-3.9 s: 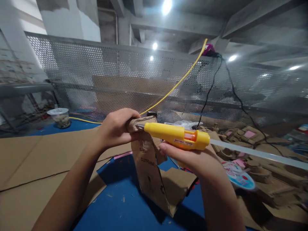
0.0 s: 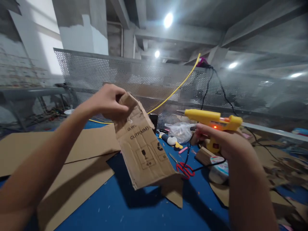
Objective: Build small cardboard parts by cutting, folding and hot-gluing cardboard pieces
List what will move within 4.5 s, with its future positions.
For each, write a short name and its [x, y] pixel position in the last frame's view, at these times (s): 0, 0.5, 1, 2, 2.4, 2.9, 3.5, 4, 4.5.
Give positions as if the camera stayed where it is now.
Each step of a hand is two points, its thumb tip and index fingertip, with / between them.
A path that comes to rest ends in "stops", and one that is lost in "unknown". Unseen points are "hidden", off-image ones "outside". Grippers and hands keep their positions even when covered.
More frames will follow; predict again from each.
yellow hot glue gun: [215, 122] [229, 143] [188, 173] [180, 178] [177, 179] stops
printed cardboard strip with a folded end: [142, 145] [99, 144] [124, 177] [129, 178] stops
left hand: [126, 108]/[120, 106] [132, 115]/[133, 109] [147, 156]/[155, 154] [149, 157]/[153, 155] [147, 153]/[152, 152] unknown
right hand: [193, 125]/[196, 127] [204, 144]/[205, 142] [180, 179]/[184, 179] [171, 177]/[178, 183] [169, 178]/[175, 182] [167, 177]/[175, 180] [168, 178]/[175, 182] stops

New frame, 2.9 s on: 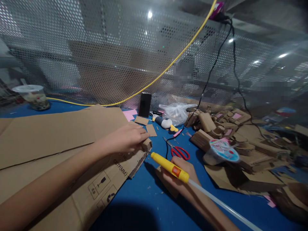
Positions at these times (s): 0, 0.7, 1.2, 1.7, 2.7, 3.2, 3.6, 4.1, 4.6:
yellow hot glue gun: [172, 169] [172, 170] [172, 169] [173, 171] [172, 170] [171, 173] [170, 173] [170, 175] [168, 176]
right hand: [163, 169]/[172, 173] [163, 170]/[173, 176] [165, 170]/[170, 175] [164, 170]/[170, 176] [164, 170]/[170, 175] [164, 171]/[169, 177] [163, 173]/[169, 177] [163, 175]/[170, 179] [163, 177]/[169, 181]

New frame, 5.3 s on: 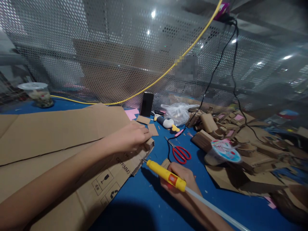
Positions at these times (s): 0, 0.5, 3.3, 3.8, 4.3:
yellow hot glue gun: [168, 177] [167, 180] [160, 195] stops
right hand: [163, 178]/[171, 181] [161, 180]/[169, 184] [163, 181]/[164, 193] [163, 181]/[165, 193] [160, 185]/[164, 194]

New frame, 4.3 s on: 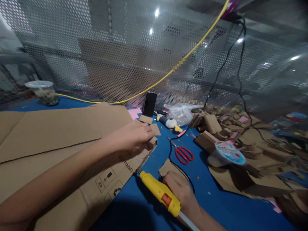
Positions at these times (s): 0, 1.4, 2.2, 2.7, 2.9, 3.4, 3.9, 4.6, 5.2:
yellow hot glue gun: [162, 194] [163, 200] [164, 192] [164, 189] [164, 186] [167, 192] [166, 191] [168, 183] [166, 177]
printed cardboard strip with a folded end: [118, 169] [118, 169] [125, 166] [127, 163] [128, 161] [128, 164] [126, 164] [129, 169] [128, 171]
left hand: [140, 139]/[150, 138] [141, 139]/[150, 138] [139, 146]/[141, 143] [128, 166]/[138, 165] [127, 167]/[138, 165] [125, 165]/[136, 162] [121, 189]/[134, 171] [124, 193]/[133, 178] [126, 195]/[135, 180]
right hand: [164, 184]/[167, 194] [162, 189]/[161, 195] [164, 190]/[168, 193] [164, 190]/[168, 190] [163, 187]/[166, 186] [166, 186]/[166, 189] [165, 185]/[167, 190] [167, 181]/[167, 183] [165, 180]/[166, 179]

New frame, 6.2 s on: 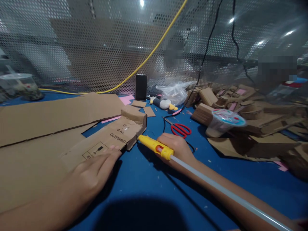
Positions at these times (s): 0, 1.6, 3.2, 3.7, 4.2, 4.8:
yellow hot glue gun: [157, 148] [198, 156] stops
printed cardboard strip with a folded end: [112, 141] hidden [109, 118] [107, 121] [108, 137] [109, 153]
right hand: [156, 150]/[161, 152] [152, 128]/[155, 122] [131, 115]/[133, 126] [136, 122]/[136, 129] [136, 141]/[135, 141] [162, 143]/[157, 107]

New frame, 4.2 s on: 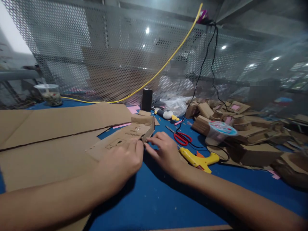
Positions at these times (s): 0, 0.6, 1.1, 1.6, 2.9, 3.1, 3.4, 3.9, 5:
printed cardboard strip with a folded end: [126, 137] [127, 150] [127, 152] [128, 151] stops
left hand: [130, 149]/[139, 147] [121, 177]/[129, 153] [126, 166]/[125, 136] [128, 168]/[138, 151] [133, 168]/[129, 140] [134, 164]/[128, 137] [131, 161]/[134, 141] [131, 163]/[135, 145] [132, 162]/[139, 147]
right hand: [147, 142]/[146, 142] [167, 146]/[165, 116] [148, 174]/[143, 160] [148, 174]/[142, 158] [155, 164]/[150, 151] [155, 163]/[149, 150] [156, 162]/[149, 149] [156, 161]/[149, 149] [158, 158]/[151, 148]

